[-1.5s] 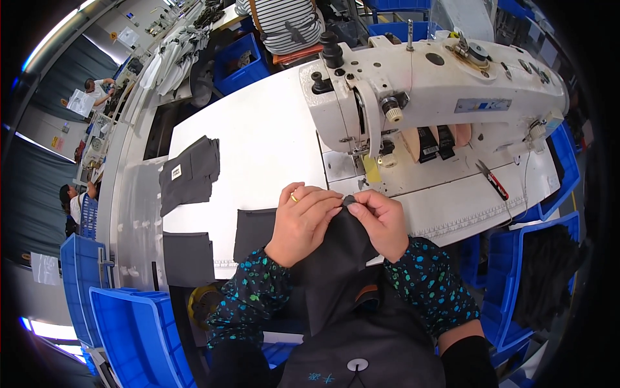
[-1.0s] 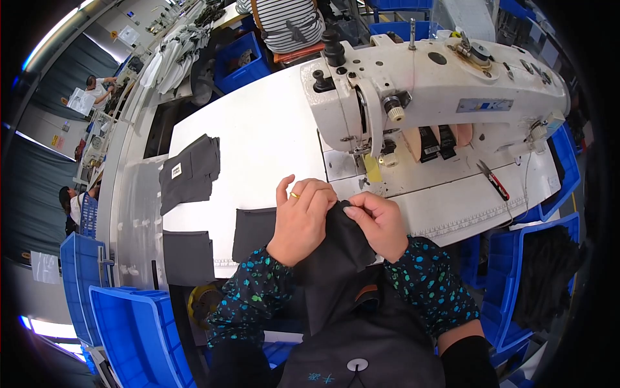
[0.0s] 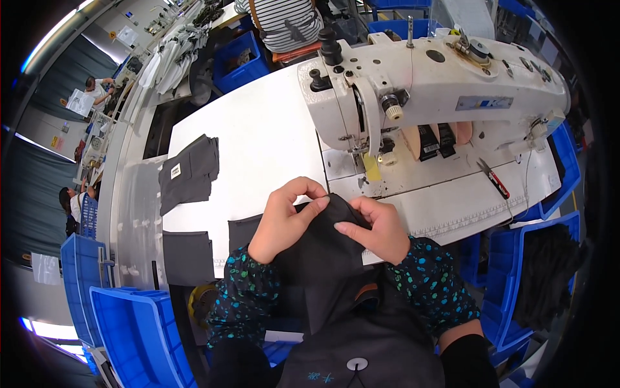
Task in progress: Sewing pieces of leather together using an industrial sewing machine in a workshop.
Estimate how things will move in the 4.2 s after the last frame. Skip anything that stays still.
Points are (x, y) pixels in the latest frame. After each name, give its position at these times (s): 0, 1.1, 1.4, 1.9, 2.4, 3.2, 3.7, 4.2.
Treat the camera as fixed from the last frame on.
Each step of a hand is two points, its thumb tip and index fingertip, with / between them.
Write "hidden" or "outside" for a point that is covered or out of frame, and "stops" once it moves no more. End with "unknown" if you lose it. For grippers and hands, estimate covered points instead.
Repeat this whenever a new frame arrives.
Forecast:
dark grey leather panel: (310, 252) (308, 216) (296, 206) (290, 199) (303, 216) (309, 216) (311, 208) (311, 209)
left hand: (325, 201)/(321, 199) (351, 179)/(349, 175) (347, 176)/(344, 175) (349, 172)/(344, 171) (348, 178)/(344, 174) (349, 174)/(346, 170) (351, 162)/(353, 152) (349, 159)/(349, 149)
right hand: (341, 223)/(344, 218) (371, 204)/(362, 198) (377, 206)/(363, 195) (375, 203)/(364, 195) (374, 205)/(362, 195) (378, 196)/(367, 185) (372, 181)/(365, 175) (373, 180)/(364, 174)

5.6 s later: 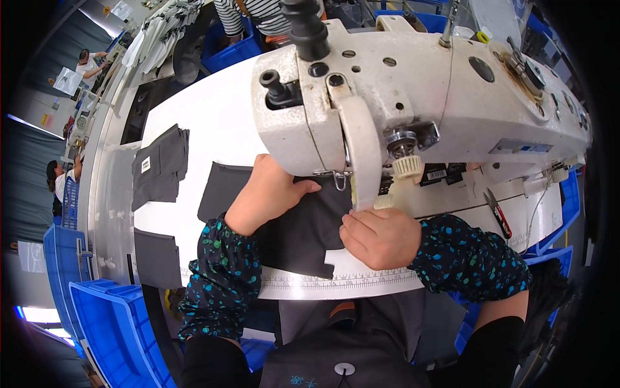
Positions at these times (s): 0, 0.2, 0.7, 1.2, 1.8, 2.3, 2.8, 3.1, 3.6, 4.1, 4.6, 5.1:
dark grey leather panel: (286, 223) (297, 228) (263, 209) (263, 204) (271, 199) (271, 205) (271, 205) (271, 205) (271, 205) (262, 201) (259, 203) (257, 204)
long black barcode label: (435, 173) (435, 173) (435, 173) (435, 173) (431, 166) (360, 232) (352, 235) (354, 234) (354, 240) (355, 221) (351, 226) (348, 231)
small black label: (455, 171) (455, 171) (455, 171) (455, 171) (455, 171) (455, 171) (453, 162) (453, 163) (413, 212) (382, 205) (357, 199) hidden
left hand: (315, 188)/(316, 162) (310, 195)/(310, 173) (328, 213)/(344, 191) (333, 233)/(335, 216) (338, 235)/(337, 225) (353, 228)/(355, 237) (351, 227)/(349, 235) (357, 228)/(353, 236) (353, 234)/(360, 238) (341, 228)/(346, 197) (326, 206)/(323, 196) (339, 211)/(337, 198)
right hand: (357, 241)/(350, 227) (358, 241)/(351, 228) (358, 234)/(356, 228) (359, 225)/(359, 220) (441, 177)/(440, 167) (365, 275)/(360, 267) (462, 172)/(455, 156) (463, 171)/(458, 161) (417, 247)/(415, 237) (368, 226)/(382, 206) (356, 205)/(358, 199) (356, 209)/(361, 208)

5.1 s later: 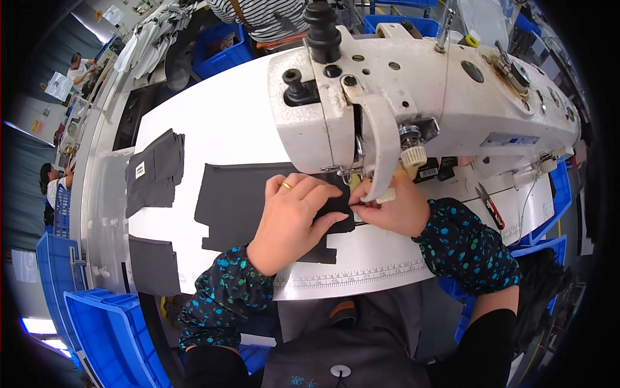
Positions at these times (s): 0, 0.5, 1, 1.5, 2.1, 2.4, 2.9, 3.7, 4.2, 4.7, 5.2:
dark grey leather panel: (257, 206) (262, 200) (259, 198) (249, 193) (250, 192) (250, 192) (304, 233) (254, 211) (255, 208) (253, 199) (249, 193)
long black barcode label: (347, 229) (344, 234) (332, 205) hidden hidden hidden hidden hidden hidden hidden hidden
left hand: (338, 210)/(335, 197) (334, 233)/(333, 225) (331, 208)/(327, 202) (329, 193)/(319, 182) (330, 192)/(320, 180) (331, 191)/(321, 176) (298, 202)/(299, 187) (315, 226)/(329, 203) (322, 228)/(334, 204) (322, 213)/(334, 189) (322, 209)/(330, 197)
right hand: (353, 207)/(358, 207) (350, 221)/(353, 213) (354, 225)/(358, 214) (350, 246)/(347, 230) (348, 246)/(352, 230) (355, 223)/(354, 213) (356, 222)/(358, 217) (359, 223)/(360, 217) (359, 225)/(361, 219) (358, 223)/(361, 219) (363, 214)/(368, 208)

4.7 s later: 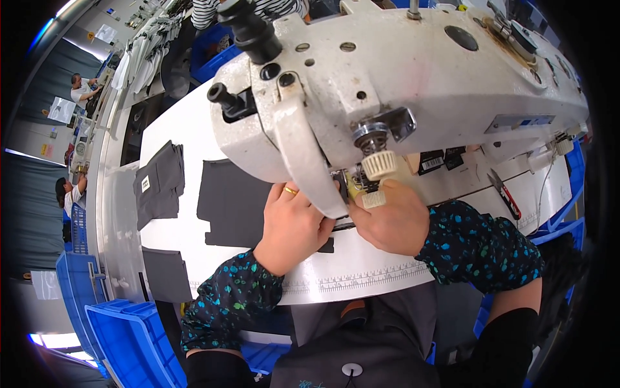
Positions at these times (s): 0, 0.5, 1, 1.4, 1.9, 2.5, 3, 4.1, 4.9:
dark grey leather panel: (250, 206) (245, 200) (248, 199) (238, 189) (222, 183) (307, 260) (297, 253) (304, 256) (311, 254)
left hand: (323, 213)/(333, 188) (322, 210)/(329, 197) (318, 217)/(333, 200) (311, 196)/(316, 191) (302, 205)/(294, 192) (313, 201)/(296, 184) (319, 211)/(312, 199) (317, 196)/(312, 183) (324, 186)/(320, 183)
right hand: (361, 222)/(364, 217) (366, 212)/(370, 206) (364, 216)/(365, 209) (366, 205)/(369, 199) (363, 208)/(359, 200) (359, 209)/(349, 194) (364, 198)/(361, 187) (350, 252)/(343, 240) (360, 242)/(350, 230)

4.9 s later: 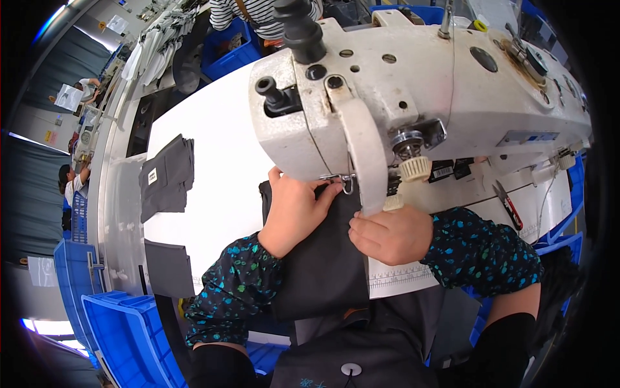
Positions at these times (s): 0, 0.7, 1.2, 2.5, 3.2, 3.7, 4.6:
dark grey leather panel: (320, 254) (310, 221) (314, 243) (313, 232) (305, 223) (315, 212) (309, 192)
left hand: (335, 189)/(332, 185) (349, 270)/(348, 236) (337, 313)/(343, 307) (326, 140)/(329, 127) (321, 129)/(327, 117) (334, 167)/(339, 155) (328, 141)/(330, 124)
right hand: (368, 245)/(359, 233) (369, 286)/(358, 269) (370, 319)/(368, 313) (367, 276)/(364, 269) (363, 222)/(368, 218) (367, 220)/(369, 214) (358, 207)/(370, 193)

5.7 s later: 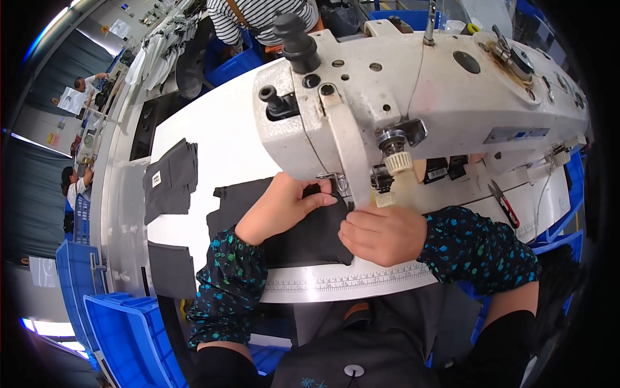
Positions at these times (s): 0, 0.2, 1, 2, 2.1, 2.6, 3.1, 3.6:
dark grey leather panel: (295, 233) (301, 237) (307, 237) (302, 226) (301, 214) (279, 209) (263, 202) (258, 200)
left hand: (332, 200)/(324, 191) (335, 203)/(327, 192) (333, 194)/(330, 177) (325, 189)/(319, 169) (330, 231)/(327, 196) (333, 248)/(342, 238) (337, 211)/(345, 205) (331, 218)/(341, 204)
right hand: (361, 247)/(346, 235) (364, 249)/(357, 239) (364, 248)/(354, 236) (366, 239)/(361, 232) (368, 245)/(360, 238) (367, 251)/(368, 245) (365, 215)/(361, 208) (364, 208)/(365, 202)

